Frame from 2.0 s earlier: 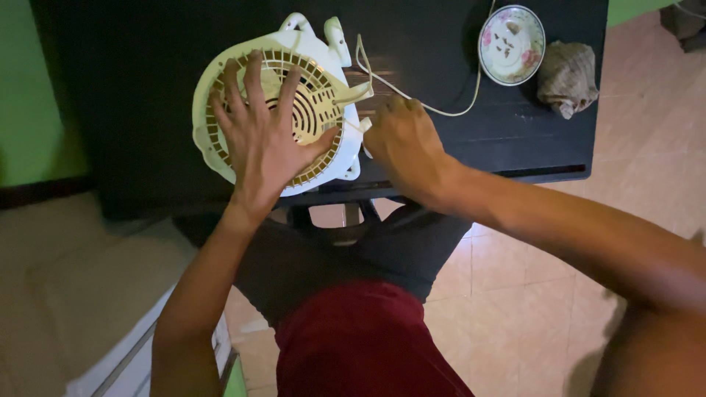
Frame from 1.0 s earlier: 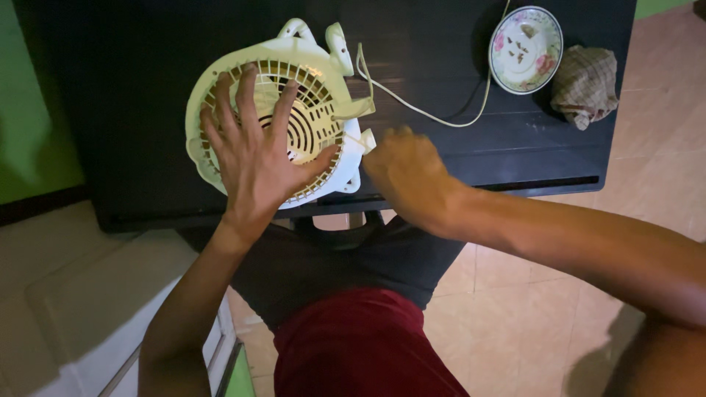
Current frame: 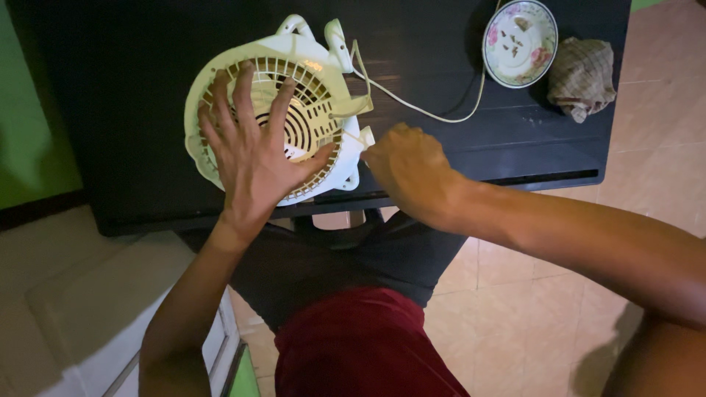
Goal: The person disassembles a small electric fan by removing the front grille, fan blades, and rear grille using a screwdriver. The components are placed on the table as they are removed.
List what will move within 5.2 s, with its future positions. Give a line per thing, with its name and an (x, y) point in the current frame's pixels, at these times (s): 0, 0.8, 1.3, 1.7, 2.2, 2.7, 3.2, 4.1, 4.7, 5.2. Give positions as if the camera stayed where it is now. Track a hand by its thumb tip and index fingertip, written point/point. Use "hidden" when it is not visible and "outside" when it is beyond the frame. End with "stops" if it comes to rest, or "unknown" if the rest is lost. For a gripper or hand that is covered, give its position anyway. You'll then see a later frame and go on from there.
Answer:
white electric fan: (276, 116) (274, 117) (274, 118) (273, 117) (273, 119) (274, 120) (273, 119) (269, 116) (240, 88) (232, 81)
screwdriver with brown handle: (368, 148) (362, 145) (359, 143) (364, 145) (365, 148) (365, 149) (364, 147) (421, 138) (397, 147) (394, 144)
left hand: (331, 148)/(282, 84) (330, 147)/(283, 83) (330, 146)/(283, 83) (328, 146)/(281, 78) (328, 145)/(281, 80) (328, 145)/(280, 78) (328, 144)/(280, 77) (302, 159)/(290, 76) (323, 188)/(296, 174) (297, 176)/(284, 173)
right hand: (394, 172)/(387, 160) (395, 173)/(385, 161) (380, 167)/(379, 159) (387, 169)/(385, 161) (387, 174)/(385, 169) (389, 170)/(386, 162) (391, 170)/(385, 158) (436, 150)/(437, 137) (401, 159)/(404, 152) (399, 157)/(402, 148)

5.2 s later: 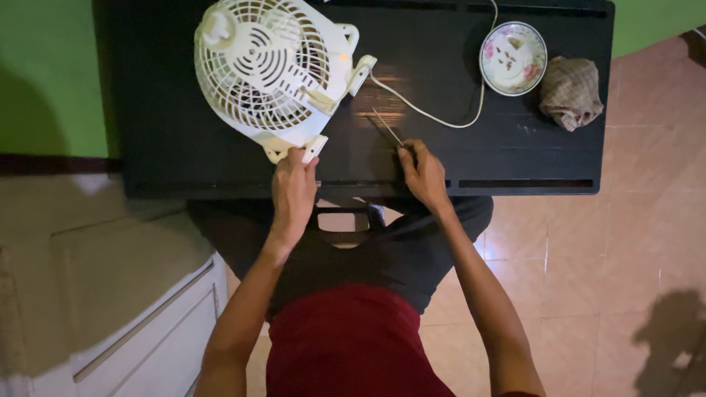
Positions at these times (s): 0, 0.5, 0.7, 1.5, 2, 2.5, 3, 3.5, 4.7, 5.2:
white electric fan: (271, 69) (277, 64) (275, 59) (276, 56) (283, 62) (294, 62) (284, 58) (284, 58) (281, 61) (280, 62)
screwdriver with brown handle: (399, 140) (414, 135) (402, 118) (365, 116) (339, 127) hidden hidden hidden hidden hidden
left hand: (314, 157)/(302, 153) (274, 160)/(267, 144) (259, 158)/(253, 142) (330, 147)/(319, 125) (334, 139)/(334, 122) (339, 152)/(335, 152) (342, 138)/(333, 120) (344, 140)/(338, 130) (341, 139)/(334, 119) (342, 137)/(333, 117)
right hand: (403, 150)/(406, 144) (418, 142)/(421, 136) (407, 129)/(410, 116) (378, 126)/(379, 126) (364, 141)/(358, 140) (327, 142)/(325, 137) (346, 131)/(348, 125) (346, 144)/(343, 138) (357, 140)/(352, 135) (353, 143)/(352, 136)

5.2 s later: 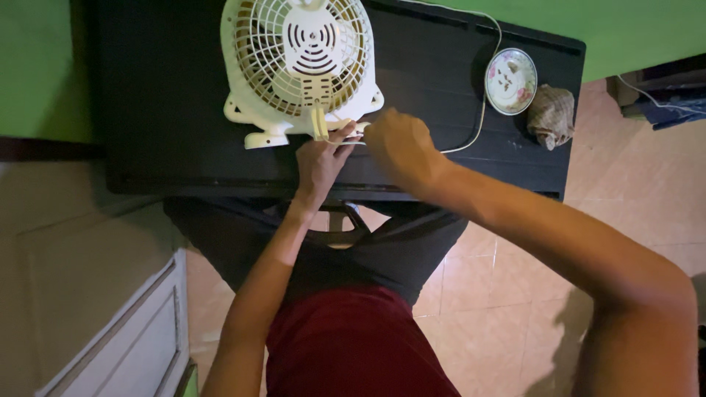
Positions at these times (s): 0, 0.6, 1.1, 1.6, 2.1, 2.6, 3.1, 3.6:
left hand: (357, 140)/(353, 120) (351, 142)/(357, 122) (356, 141)/(356, 120) (367, 141)/(363, 133) (357, 143)/(361, 124) stops

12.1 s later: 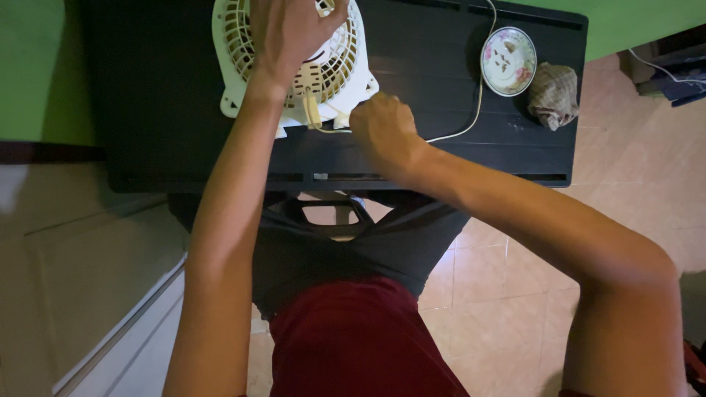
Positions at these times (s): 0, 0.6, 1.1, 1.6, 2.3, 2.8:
white electric fan: hidden (291, 53) (297, 53) (304, 54) (306, 54) (308, 46)
screwdriver with brown handle: (355, 118) (351, 119) (420, 112) (405, 107) (417, 118) (417, 118)
right hand: (369, 133)/(368, 127) (368, 138)/(368, 133) (427, 120)/(423, 109) (395, 133)/(396, 115) (360, 128)/(361, 113) (361, 128)/(361, 108)

